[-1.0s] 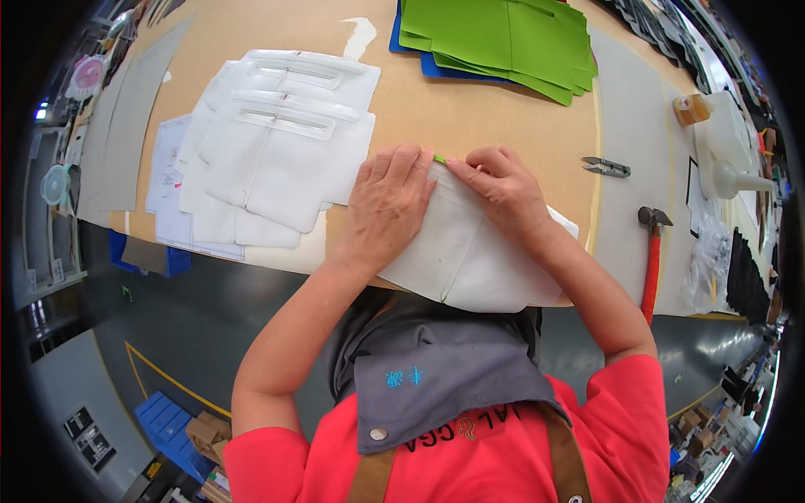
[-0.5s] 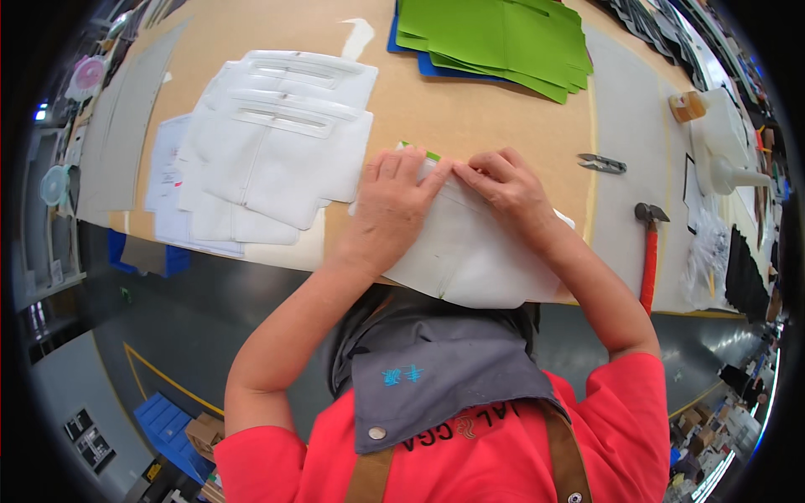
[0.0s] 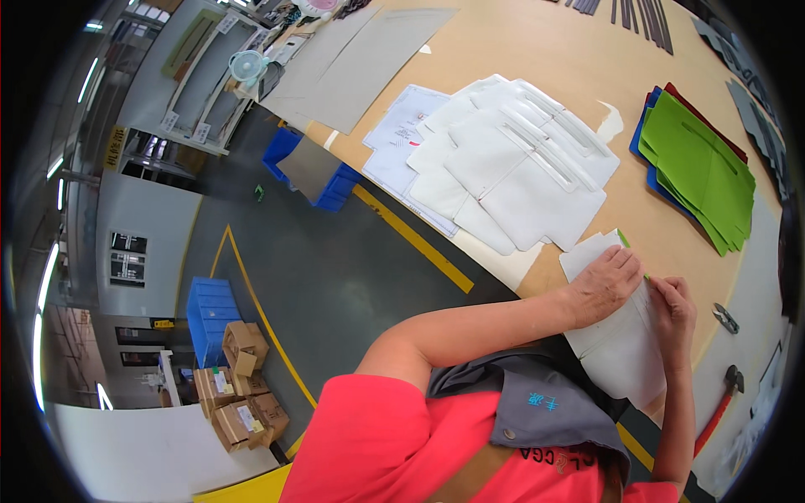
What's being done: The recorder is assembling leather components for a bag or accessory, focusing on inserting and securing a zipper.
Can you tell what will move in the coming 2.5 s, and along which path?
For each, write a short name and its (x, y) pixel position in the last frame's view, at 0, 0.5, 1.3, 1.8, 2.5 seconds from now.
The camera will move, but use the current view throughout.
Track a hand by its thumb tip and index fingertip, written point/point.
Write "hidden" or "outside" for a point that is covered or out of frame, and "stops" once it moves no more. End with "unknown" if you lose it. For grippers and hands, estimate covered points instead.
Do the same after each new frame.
left hand: (626, 287)/(640, 266) (625, 295)/(643, 275) (622, 302)/(648, 285) (621, 305)/(649, 288) (624, 319)/(652, 302)
right hand: (654, 299)/(653, 279) (657, 303)/(656, 287) (651, 328)/(652, 298) (655, 332)/(654, 303) (658, 345)/(659, 318)

